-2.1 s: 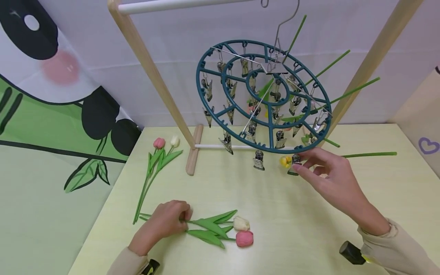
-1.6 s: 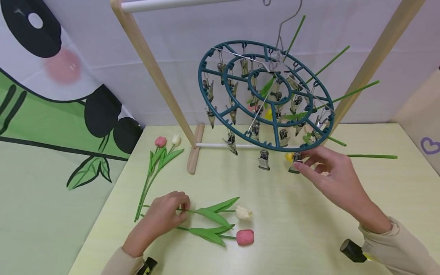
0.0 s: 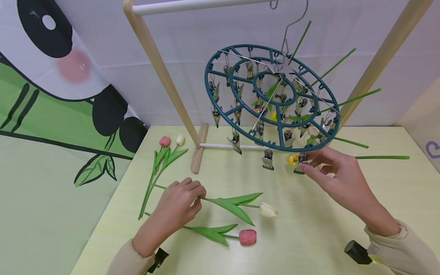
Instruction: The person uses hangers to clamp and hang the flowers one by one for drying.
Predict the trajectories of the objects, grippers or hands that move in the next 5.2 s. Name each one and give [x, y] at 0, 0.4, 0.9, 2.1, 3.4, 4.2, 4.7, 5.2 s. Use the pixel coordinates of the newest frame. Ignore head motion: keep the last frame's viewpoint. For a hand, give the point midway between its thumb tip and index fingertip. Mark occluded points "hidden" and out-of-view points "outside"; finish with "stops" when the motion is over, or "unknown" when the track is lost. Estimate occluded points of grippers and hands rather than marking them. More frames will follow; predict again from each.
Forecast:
white tulip: [223, 202] [225, 200] [230, 202] [243, 195] [242, 189] [253, 195] [255, 197] [255, 199]
left hand: [193, 198] [196, 192] [203, 191] [221, 189] [227, 190] [241, 189] [245, 186] [245, 185]
right hand: [293, 161] [294, 161] [300, 162] [254, 187] [236, 192] [243, 193] [250, 187] [281, 167]

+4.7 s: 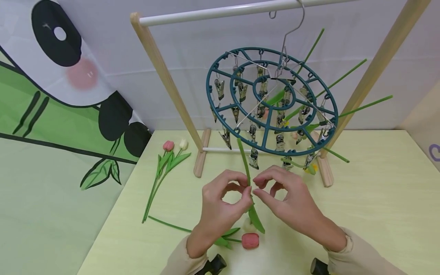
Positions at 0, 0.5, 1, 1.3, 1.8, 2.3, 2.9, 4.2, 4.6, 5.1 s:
white tulip: [251, 197] [250, 200] [248, 200] [249, 199] [253, 198] [256, 198] [267, 194] [284, 177] [290, 170] [290, 170]
left hand: [242, 186] [242, 185] [243, 186] [244, 186] [246, 184] [249, 181] [260, 175] [254, 183] [242, 188] [229, 200]
right hand: [248, 187] [279, 169] [280, 164] [281, 166] [286, 167] [289, 170] [288, 174] [291, 166] [298, 173] [272, 179]

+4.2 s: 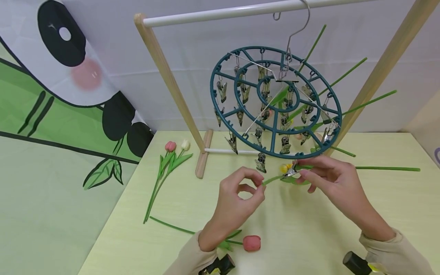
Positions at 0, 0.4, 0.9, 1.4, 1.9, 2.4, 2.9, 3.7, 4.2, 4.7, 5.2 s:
white tulip: [289, 178] [295, 170] [295, 170] [295, 170] [295, 170] [295, 170] hidden hidden hidden hidden hidden
pink tulip: [225, 241] [225, 241] [225, 241] [225, 241] [225, 241] [225, 241] [210, 230] [208, 220] [209, 216] [217, 215] [222, 211]
left hand: [257, 184] [245, 189] [232, 200] [219, 212] [199, 220] [176, 226] [176, 229] [179, 224] [182, 222] [185, 218] [189, 210]
right hand: [294, 167] [301, 174] [275, 180] [268, 180] [269, 174] [272, 171] [272, 166] [275, 167] [278, 169] stops

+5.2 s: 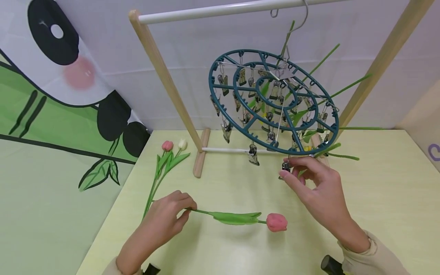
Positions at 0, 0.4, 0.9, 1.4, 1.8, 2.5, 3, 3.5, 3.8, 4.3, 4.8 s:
pink tulip: [221, 216] [227, 213] [229, 208] [230, 206] [234, 205] [238, 203] [241, 203] [246, 202] [247, 200] [252, 200] [254, 202]
left hand: [187, 211] [192, 204] [194, 197] [192, 194] [196, 190] [207, 186] [209, 184] [218, 185] [222, 184] [230, 185] [234, 185]
right hand: [277, 169] [276, 168] [277, 168] [278, 167] [278, 167] [280, 167] [279, 168] [281, 169] [275, 176] [254, 182] [240, 189]

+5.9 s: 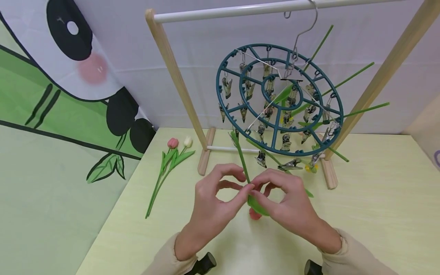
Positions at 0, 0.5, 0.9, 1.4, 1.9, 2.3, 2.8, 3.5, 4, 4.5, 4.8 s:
pink tulip: [252, 195] [262, 192] [257, 190] [259, 189] [262, 190] [269, 193] [281, 191] [292, 188] [294, 186] [301, 188] [311, 182]
left hand: [241, 181] [239, 181] [236, 179] [238, 177] [239, 176] [245, 176] [253, 173] [263, 169] [267, 167] [277, 175] [283, 178]
right hand: [243, 189] [257, 173] [254, 170] [254, 167] [260, 162] [275, 166] [288, 167] [291, 169] [287, 167] [291, 169] [294, 179]

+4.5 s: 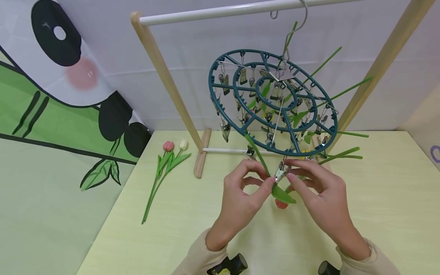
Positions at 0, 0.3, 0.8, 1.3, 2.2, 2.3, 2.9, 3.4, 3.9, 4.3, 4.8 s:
pink tulip: [275, 188] [281, 183] [281, 179] [309, 175] stops
left hand: [265, 175] [271, 178] [268, 179] [248, 178] [212, 180] [208, 180] [190, 177] [175, 177] [166, 181] [161, 184] [157, 184]
right hand: [280, 169] [283, 179] [259, 189] [260, 174] [257, 159] [258, 159] [267, 155] [272, 156] [274, 157] [275, 159] [275, 161]

